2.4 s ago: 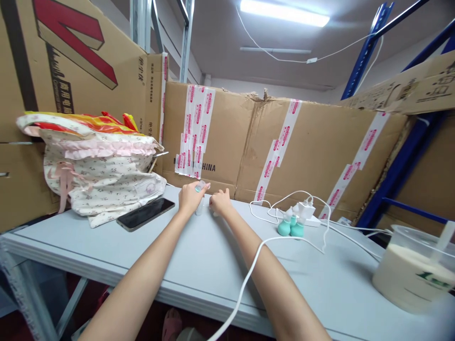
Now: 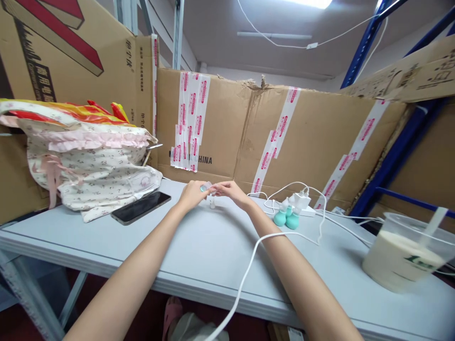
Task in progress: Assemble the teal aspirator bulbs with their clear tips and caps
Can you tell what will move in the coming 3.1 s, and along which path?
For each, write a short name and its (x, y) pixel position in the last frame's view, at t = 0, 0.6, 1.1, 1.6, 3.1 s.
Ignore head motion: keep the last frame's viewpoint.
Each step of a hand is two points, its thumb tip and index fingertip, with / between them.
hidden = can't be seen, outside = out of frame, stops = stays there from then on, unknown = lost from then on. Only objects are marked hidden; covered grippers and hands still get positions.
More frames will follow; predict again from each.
white aspirator tip: (212, 189) (215, 200) (213, 207) stops
clear aspirator collar: (208, 188) (198, 176) (198, 175) (201, 175) (203, 177)
left hand: (215, 188)/(209, 195) (205, 178)/(201, 177) (201, 174)/(200, 175) (201, 174)/(205, 178) (204, 175)/(201, 180)
right hand: (214, 185)/(210, 190) (214, 204)/(214, 201) (213, 212)/(213, 205) (213, 211)/(210, 210) (216, 206)/(215, 207)

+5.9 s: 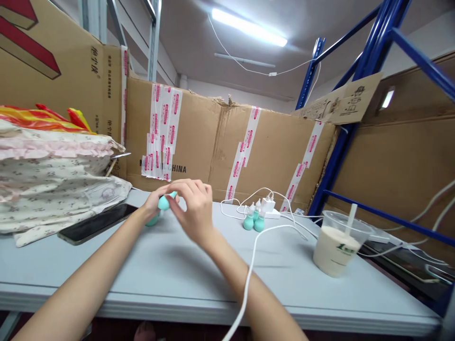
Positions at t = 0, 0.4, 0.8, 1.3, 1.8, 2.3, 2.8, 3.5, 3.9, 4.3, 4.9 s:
teal aspirator bulb: hidden (178, 205) (181, 211) (183, 213) (180, 209) (151, 187) (150, 189) (165, 191) (169, 192) (141, 184) (149, 194)
clear aspirator collar: hidden (187, 194) (190, 200) (192, 202) (189, 195) (155, 174) (157, 176) (177, 188) (178, 191) (175, 201) (166, 211)
right hand: (168, 200)/(166, 197) (187, 196)/(190, 195) (194, 202)/(192, 199) (195, 200)/(195, 202) (212, 185)/(206, 187) (176, 210)/(177, 213) (173, 212)/(173, 215) (181, 182)/(177, 180) (175, 191)/(178, 188) (171, 196)/(177, 191) (158, 218)/(166, 210)

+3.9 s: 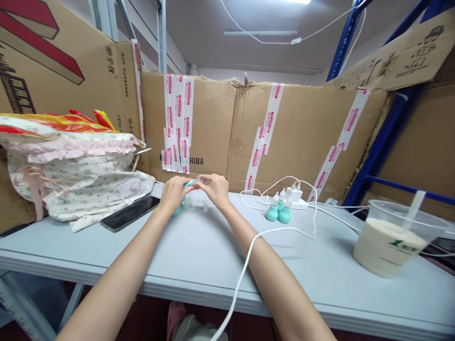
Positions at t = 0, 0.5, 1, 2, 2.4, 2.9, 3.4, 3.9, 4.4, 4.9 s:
teal aspirator bulb: (188, 184) (161, 177) (170, 187) (172, 194) stops
teal aspirator bulb: (272, 214) (272, 214) (272, 214) (272, 214) (261, 206) (202, 196) (199, 195) stops
clear aspirator collar: (197, 183) (194, 192) (186, 203) (187, 207) (187, 207) hidden hidden hidden hidden hidden
left hand: (194, 184)/(194, 182) (170, 172)/(166, 175) (174, 183)/(172, 188) (170, 180)/(168, 181) (183, 172)/(183, 170) (214, 196)/(212, 204) (215, 192)/(211, 184) (212, 191)/(210, 194) (210, 193)/(209, 195) (210, 193)/(207, 199)
right hand: (194, 183)/(197, 180) (191, 188)/(196, 183) (180, 210)/(187, 201) (263, 183)/(268, 184) (262, 196)/(260, 192) (213, 191)/(209, 189) (218, 185)/(213, 186) (218, 188)/(218, 186) (215, 191)/(213, 191) (215, 191)/(215, 189)

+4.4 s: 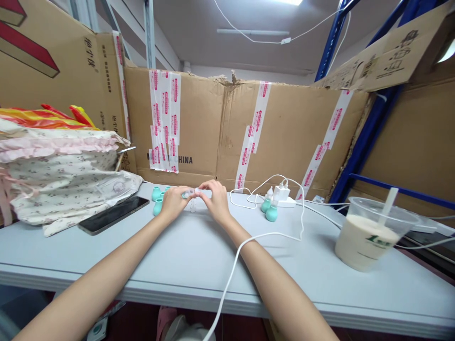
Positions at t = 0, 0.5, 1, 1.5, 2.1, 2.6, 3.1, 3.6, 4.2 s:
left hand: (197, 192)/(196, 194) (196, 192)/(194, 198) (196, 192)/(194, 197) (194, 192)/(194, 198) (187, 193)/(193, 192) (186, 193)/(193, 192) (190, 192)/(194, 194) stops

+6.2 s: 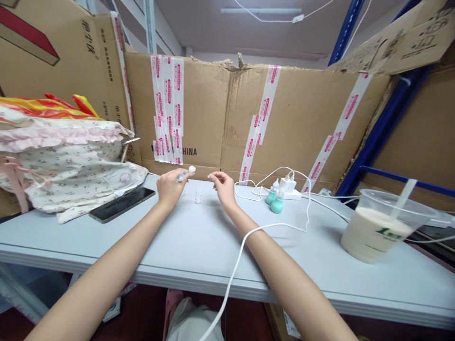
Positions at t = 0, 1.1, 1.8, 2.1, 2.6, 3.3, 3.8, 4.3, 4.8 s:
teal aspirator bulb: (180, 178) (173, 175) (186, 185) (187, 188) (177, 179) (178, 179) (179, 181) (179, 181) (183, 184)
white aspirator tip: (192, 170) (180, 167) (199, 183) (200, 187) (195, 200) (191, 204) (197, 205) stops
clear aspirator collar: (187, 173) (178, 171) (193, 183) (194, 186) (181, 176) (183, 177) (183, 178) (183, 178) hidden
left hand: (190, 173)/(188, 174) (181, 170)/(178, 173) (191, 185)/(193, 185) (192, 188)/(194, 187) (189, 176)/(187, 176) (189, 177)/(186, 181) (190, 179)/(187, 183) (190, 179)/(186, 184) (192, 189)/(188, 198)
right hand: (211, 174)/(209, 177) (191, 189)/(192, 190) (200, 186)/(198, 181) (201, 188)/(198, 186) (196, 201)/(195, 198) (189, 206)/(190, 202) (198, 208)/(200, 202) (199, 204)/(197, 200) (193, 187)/(189, 188)

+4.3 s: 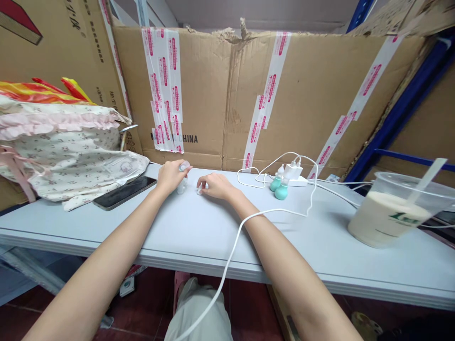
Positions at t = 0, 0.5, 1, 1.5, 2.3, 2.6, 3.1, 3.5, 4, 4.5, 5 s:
teal aspirator bulb: (180, 169) (184, 172) (189, 175) hidden hidden hidden (192, 175) (187, 173) (191, 172) (151, 158) (163, 158)
clear aspirator collar: (184, 166) hidden hidden hidden hidden hidden (196, 173) (191, 171) (194, 170) (190, 181) (181, 188)
left hand: (191, 167)/(188, 172) (194, 177)/(190, 185) (195, 177)/(194, 184) (192, 177)/(192, 180) (190, 174)/(192, 177) (192, 174)/(194, 177) (200, 173)/(196, 178) (194, 172)/(192, 174) (197, 170)/(195, 173) (155, 149)/(162, 156) (167, 152)/(169, 159)
right hand: (201, 192)/(199, 188) (194, 174)/(190, 175) (201, 174)/(196, 177) (197, 175)/(196, 177) (193, 174)/(193, 177) (196, 172)/(195, 174) (212, 153)/(207, 157) (192, 171)/(191, 169) (193, 162)/(194, 166) (191, 178)/(191, 178) (189, 188)/(189, 187)

